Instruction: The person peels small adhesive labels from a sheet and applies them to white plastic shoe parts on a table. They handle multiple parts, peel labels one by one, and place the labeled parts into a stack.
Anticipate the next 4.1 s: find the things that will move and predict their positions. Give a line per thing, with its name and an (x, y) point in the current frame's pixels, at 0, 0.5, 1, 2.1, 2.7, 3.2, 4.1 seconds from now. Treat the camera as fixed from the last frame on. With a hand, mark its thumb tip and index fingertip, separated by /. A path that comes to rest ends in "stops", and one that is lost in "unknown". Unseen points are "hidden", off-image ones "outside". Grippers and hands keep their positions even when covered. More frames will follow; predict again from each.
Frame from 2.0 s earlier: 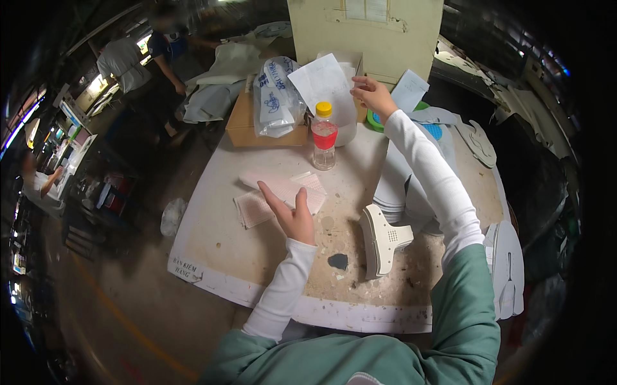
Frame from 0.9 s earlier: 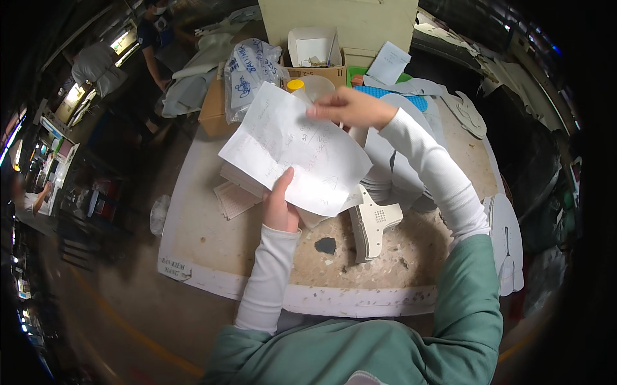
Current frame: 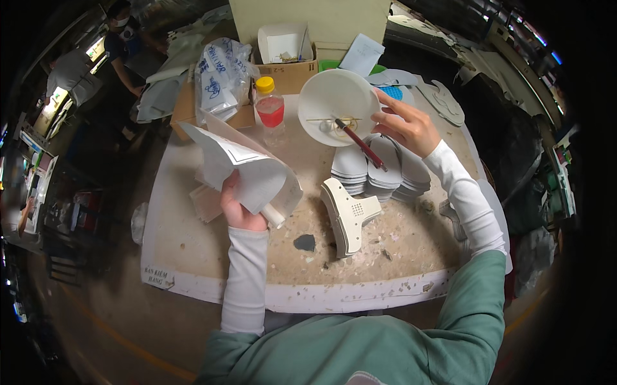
white paper and sticker sheets bunch: (246, 166) (158, 211) (163, 198) (223, 193) (192, 194) (222, 171) (280, 191)
white plastic bowl: (338, 107) (266, 210) (262, 242) (274, 250) stops
yellow rubber band: (347, 124) (292, 218) (277, 225) hidden (306, 156) (289, 187) hidden
left hand: (229, 173)/(240, 158) (168, 184)/(170, 199) (182, 175)/(186, 190) (197, 180)/(229, 158) (192, 176)/(204, 180) (193, 180)/(214, 158) (221, 189)/(227, 156)
right hand: (375, 131)/(377, 117) (316, 205)/(314, 193) (285, 212)/(284, 205) (305, 243)/(303, 230) (315, 162)/(310, 157) (293, 150)/(292, 145) (293, 152)/(291, 148)

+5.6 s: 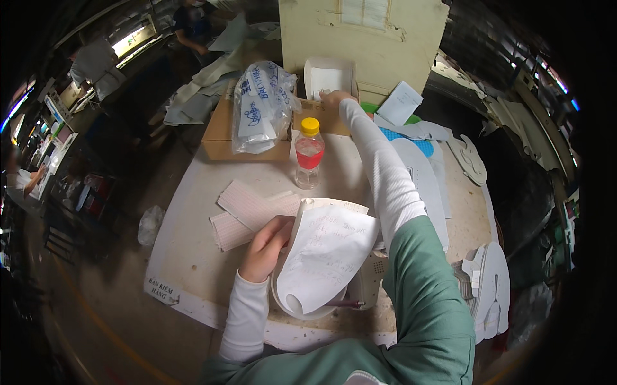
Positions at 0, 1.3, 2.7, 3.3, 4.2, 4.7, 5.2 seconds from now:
white paper and sticker sheets bunch: (326, 250) (293, 241) (352, 138) (360, 150) (360, 150) hidden hidden
pink label sheet: (249, 205) (249, 205) (249, 205) (269, 209) (290, 332) (349, 320) (345, 335)
left hand: (288, 224)/(300, 221) (228, 196)/(235, 190) (421, 250)/(411, 212) (253, 192)/(251, 172) (244, 325)/(243, 323) (323, 331)/(322, 313) (308, 332)/(308, 321)
right hand: (318, 92)/(329, 92) (314, 229)/(299, 218) (347, 154)/(355, 163) (431, 249)/(416, 248) (385, 290)/(388, 288) (394, 254)/(381, 252) (392, 316)/(392, 313)

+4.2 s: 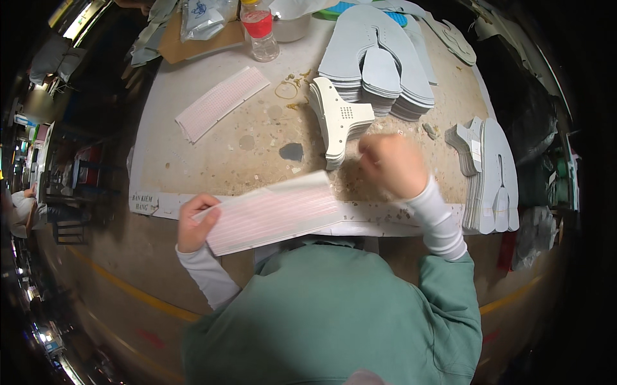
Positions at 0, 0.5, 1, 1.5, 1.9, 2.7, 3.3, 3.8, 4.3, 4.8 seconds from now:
pink label sheet: (272, 214) (335, 194) (330, 208) (340, 203) (333, 207) (322, 212) (323, 213) (324, 214) (323, 215) (336, 198)
left hand: (217, 210)/(217, 209) (305, 207)/(302, 186) (286, 207)/(285, 195) (302, 192)/(301, 191) (308, 198)/(306, 195) (303, 197)/(303, 193) (307, 199)/(306, 195) (311, 199)/(310, 195) (311, 199)/(311, 195) (313, 186)/(321, 175)
right hand: (368, 149)/(371, 147) (374, 113)/(361, 115) (380, 178)/(381, 177) (392, 170)/(393, 170) (361, 181)/(352, 171) (353, 187)/(355, 181) (355, 187)/(351, 170) (350, 193)/(342, 164) (348, 193)/(341, 162) (361, 180)/(374, 143)

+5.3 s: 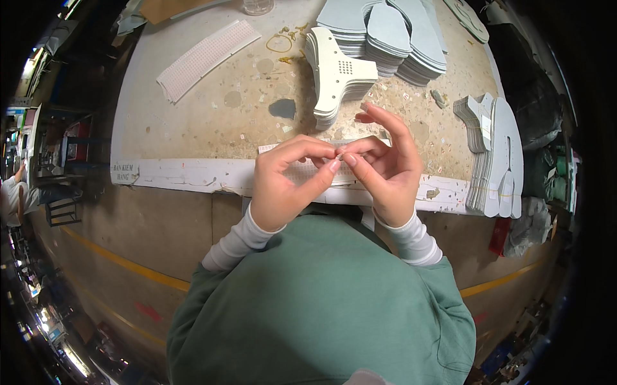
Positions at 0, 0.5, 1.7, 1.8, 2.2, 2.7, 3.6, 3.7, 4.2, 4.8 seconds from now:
left hand: (331, 164)/(333, 156) (318, 148)/(321, 146) (302, 165)/(300, 158) (302, 164)/(300, 159) (302, 162)/(301, 157) (278, 97)/(277, 86) (350, 55)/(352, 58) (351, 54)/(353, 58) (337, 47)/(340, 53) (338, 61)/(346, 60)
right hand: (345, 160)/(364, 103) (340, 164)/(339, 142) (341, 159)/(316, 137) (342, 159)/(315, 137) (344, 153)/(337, 114) (380, 115)/(373, 103) (368, 59)/(367, 52) (370, 58)/(369, 51) (372, 63)/(376, 57) (359, 57)/(360, 51)

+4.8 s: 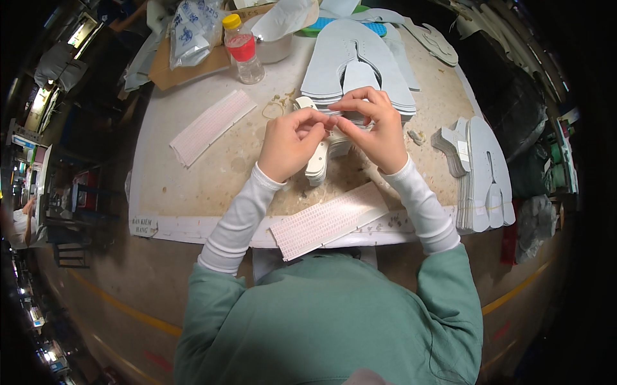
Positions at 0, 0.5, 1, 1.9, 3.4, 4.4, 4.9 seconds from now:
left hand: (322, 125)/(328, 122) (335, 142)/(339, 128) (327, 132)/(330, 111) (325, 134)/(324, 116) (318, 120)/(324, 113) (326, 118)/(327, 121) (327, 117)/(327, 118)
right hand: (338, 119)/(338, 113) (366, 111)/(368, 105) (361, 122)/(362, 116) (343, 132)/(341, 113) (341, 132)/(341, 102) (345, 116)/(350, 85) (346, 112)/(355, 82)

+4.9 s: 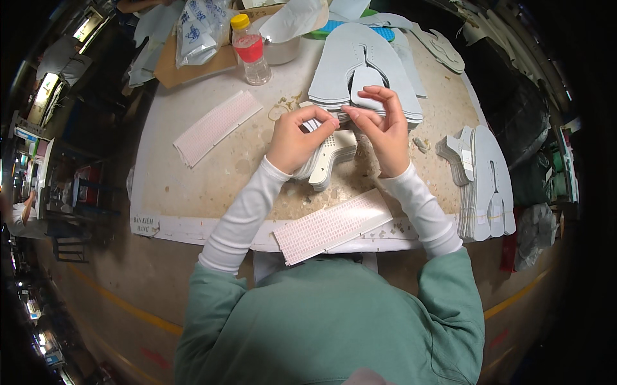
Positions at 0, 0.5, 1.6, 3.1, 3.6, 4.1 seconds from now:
left hand: (334, 123)/(334, 124) (334, 126)/(332, 126) (337, 132)/(337, 129) (341, 149)/(334, 126) (325, 129)/(328, 121) (332, 139)/(328, 124)
right hand: (353, 118)/(363, 88) (351, 121)/(362, 90) (347, 123)/(356, 87) (360, 125)/(360, 95) (343, 139)/(342, 126) (354, 131)/(348, 82)

